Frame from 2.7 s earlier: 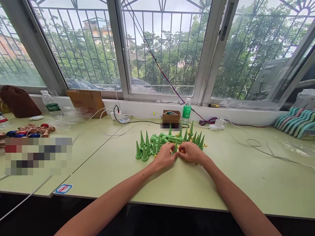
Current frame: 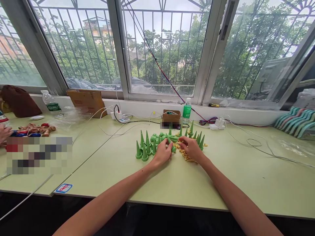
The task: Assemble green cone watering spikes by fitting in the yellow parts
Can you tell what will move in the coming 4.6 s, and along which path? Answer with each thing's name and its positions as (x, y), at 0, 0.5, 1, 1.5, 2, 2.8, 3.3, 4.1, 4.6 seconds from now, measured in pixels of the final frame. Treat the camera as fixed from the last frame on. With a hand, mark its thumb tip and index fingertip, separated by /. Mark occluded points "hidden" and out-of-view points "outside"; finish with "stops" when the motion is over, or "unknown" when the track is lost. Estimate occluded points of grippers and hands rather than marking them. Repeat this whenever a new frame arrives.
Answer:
right hand: (179, 143)/(178, 143) (178, 144)/(175, 141) (178, 145)/(175, 143) (177, 143)/(177, 148) (176, 144)/(176, 148) (177, 143)/(177, 148) (177, 143)/(178, 150) (177, 143)/(182, 151) (175, 146)/(175, 144)

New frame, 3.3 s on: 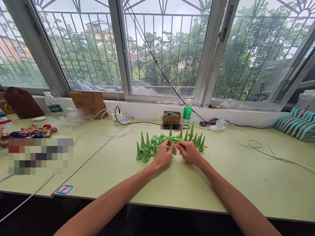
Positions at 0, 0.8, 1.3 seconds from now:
right hand: (177, 145)/(178, 151) (177, 144)/(182, 153) (175, 147)/(175, 145)

